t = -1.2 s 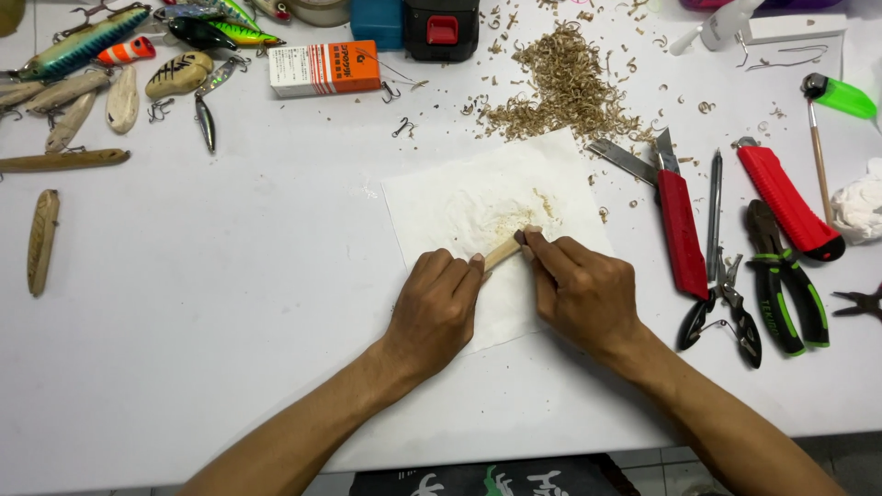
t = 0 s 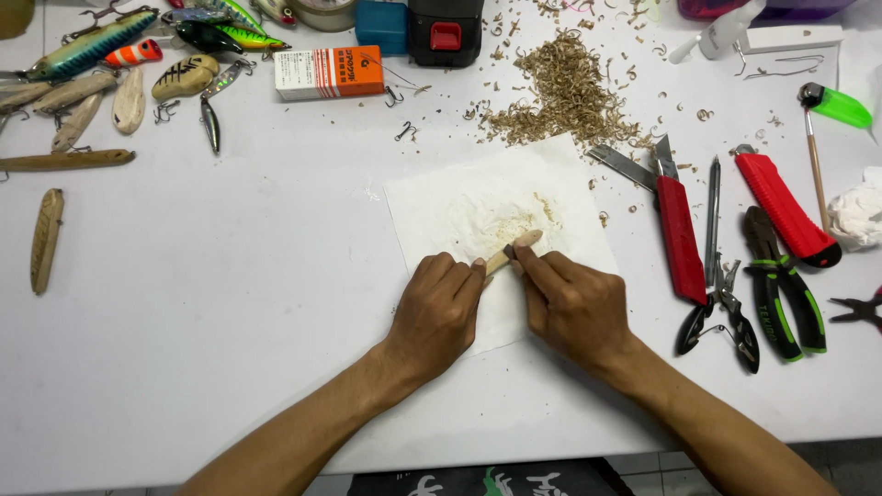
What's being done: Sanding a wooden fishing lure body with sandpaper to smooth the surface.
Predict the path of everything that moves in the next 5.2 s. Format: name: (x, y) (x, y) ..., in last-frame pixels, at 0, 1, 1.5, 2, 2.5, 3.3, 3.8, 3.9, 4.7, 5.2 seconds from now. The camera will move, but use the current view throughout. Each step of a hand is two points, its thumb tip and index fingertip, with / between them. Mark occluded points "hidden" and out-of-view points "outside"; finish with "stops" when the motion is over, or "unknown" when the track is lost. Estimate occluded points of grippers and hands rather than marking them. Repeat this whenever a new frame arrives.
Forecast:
dark folded sandpaper: (510, 252) (524, 240) (519, 238) (534, 231) (520, 235) (522, 239) (559, 218) (550, 224) (525, 238) (530, 241)
right hand: (530, 267)/(515, 253) (539, 253)/(524, 239) (533, 250)/(522, 236) (544, 238)/(536, 229) (533, 247)/(521, 232) (540, 251)/(525, 237) (568, 222)/(558, 213) (558, 230)/(552, 220) (534, 245)/(528, 235) (539, 246)/(534, 238)

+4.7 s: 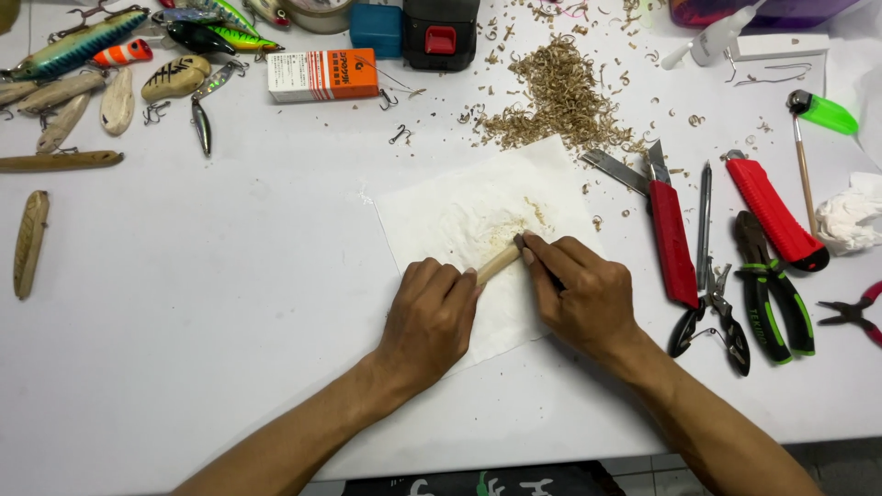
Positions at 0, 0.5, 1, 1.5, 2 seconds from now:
dark folded sandpaper: (521, 242) (526, 245) (534, 239) (530, 238) (496, 263)
right hand: (529, 250)/(523, 240) (535, 250)/(529, 243) (543, 246)/(536, 237) (538, 245)/(535, 235) (515, 280)/(501, 268)

